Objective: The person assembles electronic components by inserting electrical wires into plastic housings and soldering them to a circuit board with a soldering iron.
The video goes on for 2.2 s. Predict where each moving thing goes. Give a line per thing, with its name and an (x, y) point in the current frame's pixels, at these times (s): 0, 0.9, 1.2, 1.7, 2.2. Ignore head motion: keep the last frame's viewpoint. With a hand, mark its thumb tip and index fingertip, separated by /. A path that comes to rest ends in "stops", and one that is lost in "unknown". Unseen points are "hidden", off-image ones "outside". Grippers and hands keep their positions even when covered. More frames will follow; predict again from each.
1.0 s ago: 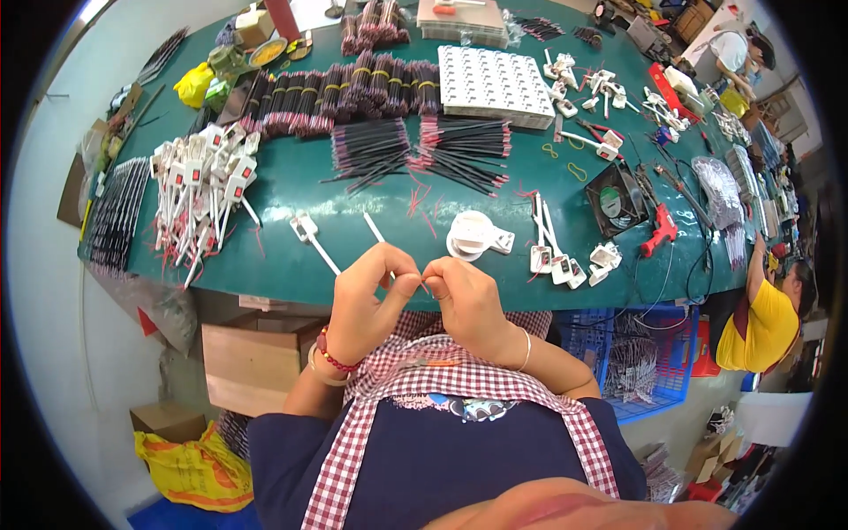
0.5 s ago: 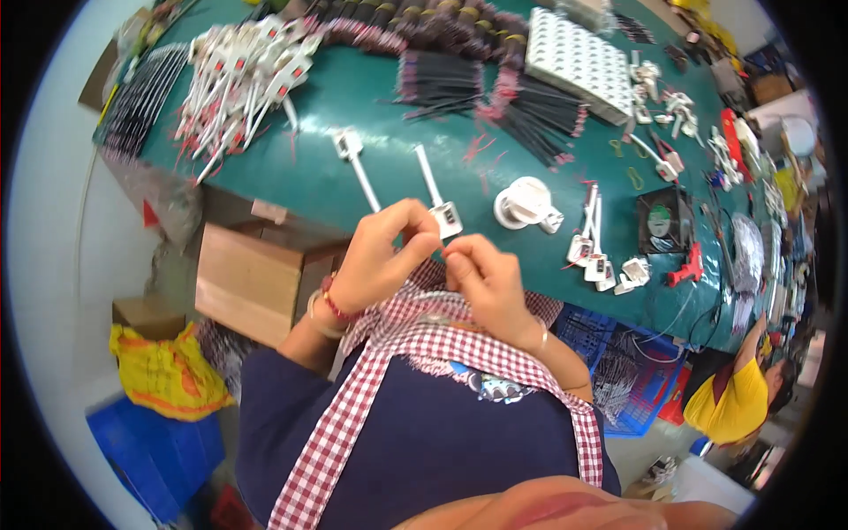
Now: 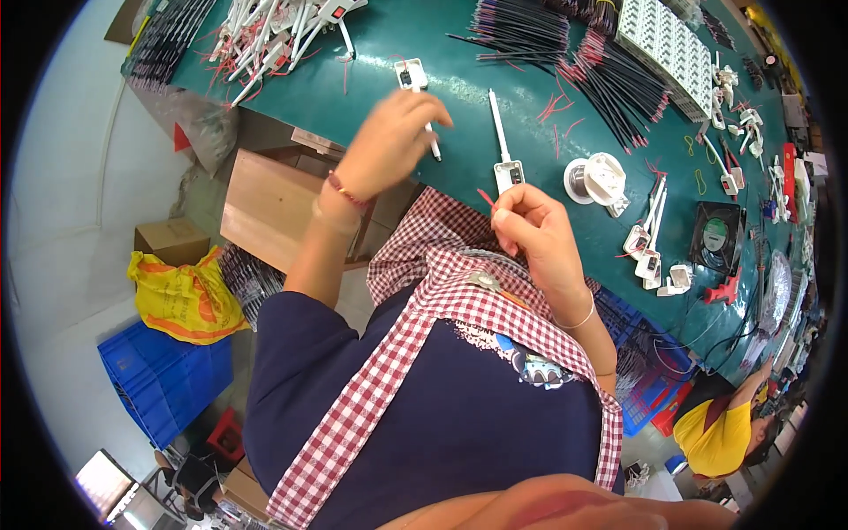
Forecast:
white plastic housing with long tube: (413, 79) (424, 91) (423, 87) (441, 84) (451, 89)
short red wire piece: (488, 200) (537, 175) (534, 180) (537, 183) (542, 191)
left hand: (446, 143)/(446, 137) (495, 141)/(494, 134) (495, 143)/(496, 136) (505, 157)/(512, 152) (508, 164)/(518, 161)
right hand: (496, 214)/(499, 216) (543, 189)/(543, 185) (541, 195)/(542, 190) stops

